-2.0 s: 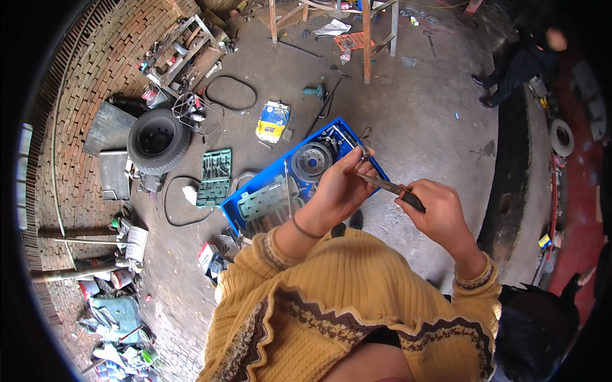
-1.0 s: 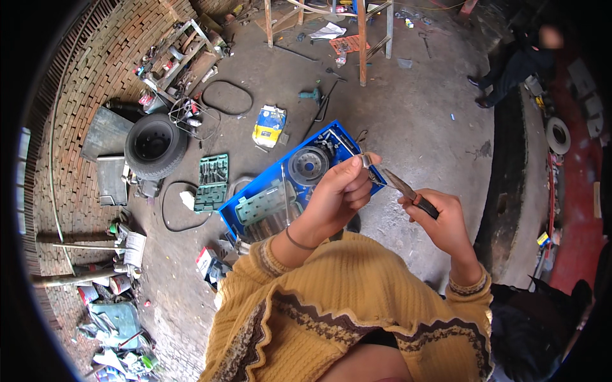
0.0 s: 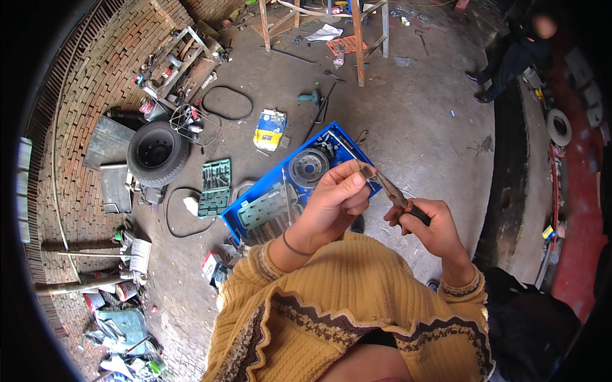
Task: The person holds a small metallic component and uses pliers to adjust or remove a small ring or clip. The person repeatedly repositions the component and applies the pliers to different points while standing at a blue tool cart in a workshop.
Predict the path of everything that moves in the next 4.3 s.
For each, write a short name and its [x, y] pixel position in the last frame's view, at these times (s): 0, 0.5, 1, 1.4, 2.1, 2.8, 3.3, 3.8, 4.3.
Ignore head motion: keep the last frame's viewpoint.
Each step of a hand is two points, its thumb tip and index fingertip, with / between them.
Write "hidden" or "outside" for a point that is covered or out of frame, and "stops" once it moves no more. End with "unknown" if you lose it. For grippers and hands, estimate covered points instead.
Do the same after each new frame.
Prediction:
small metal cylindrical component: [366, 173] [360, 185] [361, 188] [364, 185] [365, 185] [372, 189] [358, 172] [375, 178] [376, 180]
needle-nose pliers with black and orange handles: [401, 201] [399, 211] [399, 208] [403, 205] [400, 208] [404, 210] [431, 191] [408, 169] [409, 167]
left hand: [359, 174]/[373, 173] [375, 200]/[362, 180] [374, 202]/[364, 180] [366, 196]/[364, 172] [360, 189]/[367, 169] [352, 189]/[374, 174] [362, 182]/[366, 163] [367, 176]/[389, 172] [370, 186]/[377, 175]
right hand: [397, 218]/[397, 220] [397, 229]/[395, 227] [397, 225]/[395, 221] [400, 223]/[398, 216] [396, 228]/[397, 218] [403, 226]/[410, 228] [426, 209]/[422, 223] [387, 196]/[387, 187] [388, 192]/[390, 192]

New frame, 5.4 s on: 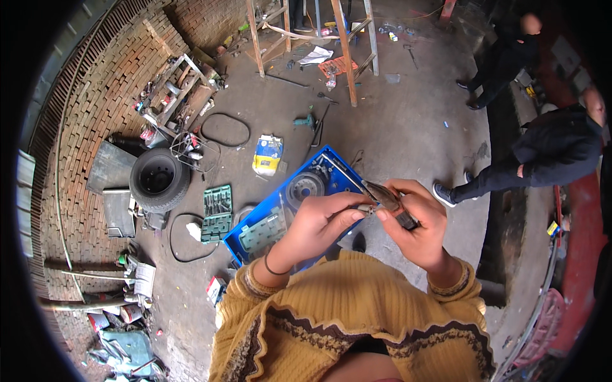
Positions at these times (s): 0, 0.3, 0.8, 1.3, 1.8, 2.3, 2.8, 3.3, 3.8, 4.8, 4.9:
small metal cylindrical component: [366, 208] [362, 211] [350, 203] [348, 203] [347, 202] [345, 207] [344, 203] [351, 206] [350, 212] [335, 201] [334, 201]
needle-nose pliers with black and orange handles: [390, 202] [402, 203] [388, 236] [385, 237] [384, 238] [380, 239] [378, 234] [396, 190] [383, 177] [383, 207] [384, 206]
left hand: [364, 218]/[368, 202] [357, 222]/[363, 204] [349, 211]/[352, 189] [346, 211]/[347, 192] [345, 209]/[346, 191] [341, 214]/[347, 197] [344, 208]/[348, 188] [348, 213]/[353, 195] [350, 223]/[350, 202] [329, 207]/[339, 193] [326, 206]/[340, 195]
right hand: [379, 212]/[395, 211] [386, 216]/[396, 217] [388, 254]/[392, 255] [391, 252]/[388, 259] [393, 251]/[389, 258] [388, 247]/[391, 262] [383, 244]/[378, 252] [383, 215]/[378, 207] [364, 212]/[362, 215] [379, 228]/[388, 222] [378, 226]/[387, 221]

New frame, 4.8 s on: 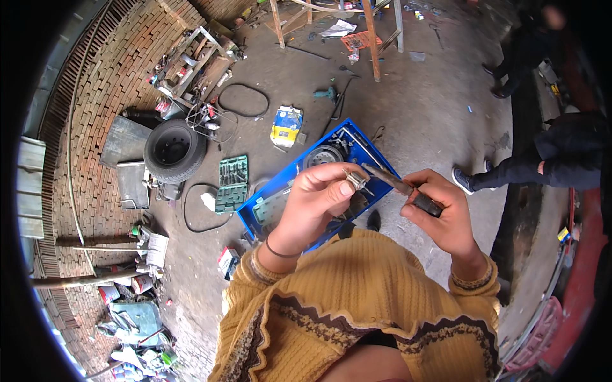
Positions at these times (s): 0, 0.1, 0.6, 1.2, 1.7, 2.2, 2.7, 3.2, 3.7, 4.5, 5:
small metal cylindrical component: [357, 180] [356, 179] [261, 203] [252, 228] [262, 228] [269, 233] [258, 241] [296, 217] [358, 274] [353, 290] [366, 294]
needle-nose pliers with black and orange handles: [404, 188] [405, 188] [382, 182] [368, 202] [364, 203] [361, 204] [359, 201] [366, 211] [371, 220] [369, 225] [373, 249]
left hand: [350, 186]/[362, 171] [347, 184]/[363, 173] [256, 207]/[268, 196] [249, 233]/[256, 222] [257, 233]/[264, 223] [264, 238]/[270, 227] [254, 248]/[258, 238] [292, 220]/[300, 216] [356, 275]/[360, 275] [351, 290]/[353, 294] [363, 295]/[364, 296]
right hand: [401, 212]/[411, 207] [400, 210]/[410, 206] [372, 189]/[376, 200] [366, 215]/[373, 211] [364, 216]/[371, 212] [362, 222]/[368, 216] [359, 211]/[360, 207] [389, 221]/[388, 221] [381, 258]/[382, 259] [367, 226]/[371, 228] [371, 248]/[373, 248]

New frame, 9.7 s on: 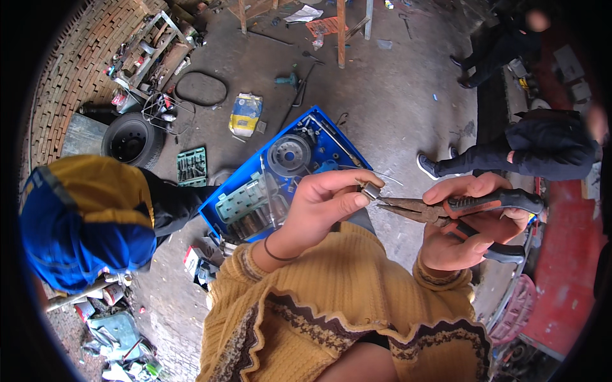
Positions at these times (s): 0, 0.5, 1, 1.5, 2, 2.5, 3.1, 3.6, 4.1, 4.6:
small metal cylindrical component: [371, 191] [372, 187] [387, 202] [390, 210] [386, 199] [383, 171] [348, 161] [287, 194] [275, 295] [270, 342]
needle-nose pliers with black and orange handles: [443, 214] [433, 221] [435, 219] [444, 212] [442, 193] [432, 206] [382, 227] [329, 258] [326, 311] [309, 335]
left hand: [367, 200]/[377, 183] [367, 193]/[379, 182] [383, 205]/[394, 200] [390, 216]/[398, 207] [383, 207]/[394, 202] [373, 171]/[376, 181] [340, 160]/[337, 184] [282, 196]/[285, 219] [273, 293]/[288, 308] [269, 342]/[281, 351]
right hand: [486, 239]/[521, 182] [458, 243]/[505, 202] [463, 239]/[516, 194] [492, 198]/[478, 179] [480, 142]/[455, 151] [485, 174]/[459, 165] [403, 255]/[424, 216] [366, 284]/[361, 253] [335, 307]/[325, 297] [315, 330]/[299, 320]

